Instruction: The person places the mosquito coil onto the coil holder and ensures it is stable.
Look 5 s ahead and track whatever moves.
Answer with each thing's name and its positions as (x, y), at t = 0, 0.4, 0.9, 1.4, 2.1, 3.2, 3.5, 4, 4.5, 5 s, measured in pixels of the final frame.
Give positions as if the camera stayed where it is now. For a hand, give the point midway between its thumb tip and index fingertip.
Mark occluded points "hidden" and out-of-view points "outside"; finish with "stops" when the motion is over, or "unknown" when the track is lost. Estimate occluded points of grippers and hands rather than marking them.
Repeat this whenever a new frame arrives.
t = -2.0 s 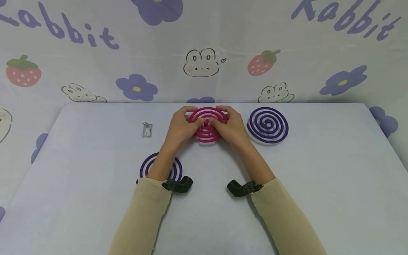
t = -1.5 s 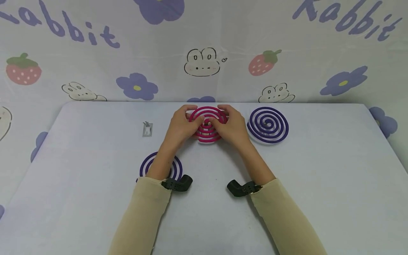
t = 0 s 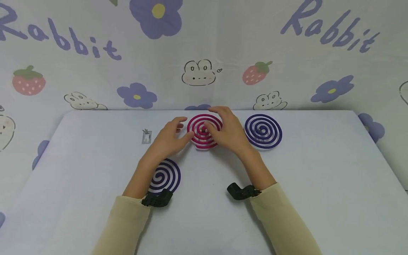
left hand: (195, 127) (190, 134) (178, 147) (166, 158) (160, 172) stops
right hand: (210, 118) (208, 120) (198, 125) (179, 142) (168, 161) (172, 172) stops

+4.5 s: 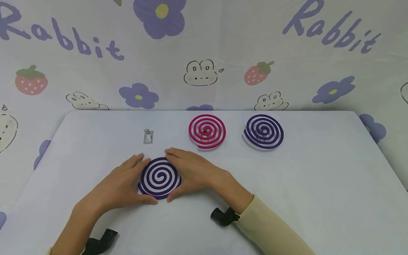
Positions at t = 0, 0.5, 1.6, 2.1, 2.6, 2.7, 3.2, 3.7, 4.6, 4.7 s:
purple mosquito coil: (160, 177) (160, 175) (157, 165) (156, 157) (155, 150) (155, 148) (152, 141) (147, 135) (146, 125) (146, 126)
left hand: (163, 175) (162, 174) (158, 165) (156, 158) (155, 152) (154, 151) (149, 136) (145, 127) (143, 119) (144, 120)
right hand: (173, 172) (172, 170) (171, 161) (171, 154) (169, 142) (168, 139) (164, 130) (161, 125) (158, 115) (159, 116)

